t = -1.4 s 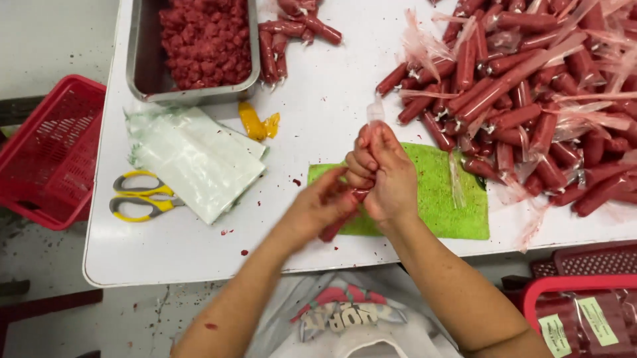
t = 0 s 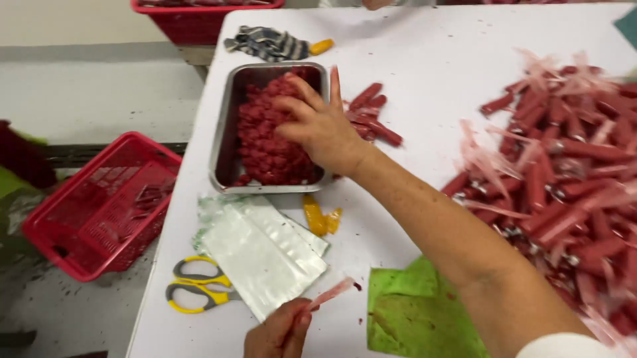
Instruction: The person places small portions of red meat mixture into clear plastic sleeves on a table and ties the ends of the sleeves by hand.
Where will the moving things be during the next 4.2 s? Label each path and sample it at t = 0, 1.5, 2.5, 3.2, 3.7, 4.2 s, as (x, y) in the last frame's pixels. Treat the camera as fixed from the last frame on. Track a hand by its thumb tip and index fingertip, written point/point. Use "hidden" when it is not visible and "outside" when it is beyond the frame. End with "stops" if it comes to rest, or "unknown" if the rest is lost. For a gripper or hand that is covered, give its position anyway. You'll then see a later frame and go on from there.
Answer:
red meat sausage in clear sleeve: (297, 320) (434, 293) (447, 319) (377, 130) stops
red meat sausage in clear sleeve: (382, 131) (382, 131) (382, 131) (402, 255) (408, 315) (387, 338)
left hand: (306, 313)/(311, 303) (452, 330)/(456, 330) (462, 272)/(467, 272) (409, 256)/(411, 218) (433, 342)/(418, 331) outside/(397, 353)
right hand: (305, 128)/(280, 135) (476, 322)/(467, 329) (462, 298)/(451, 291) (465, 251)/(448, 224) (477, 340)/(477, 299) (415, 349)/(423, 350)

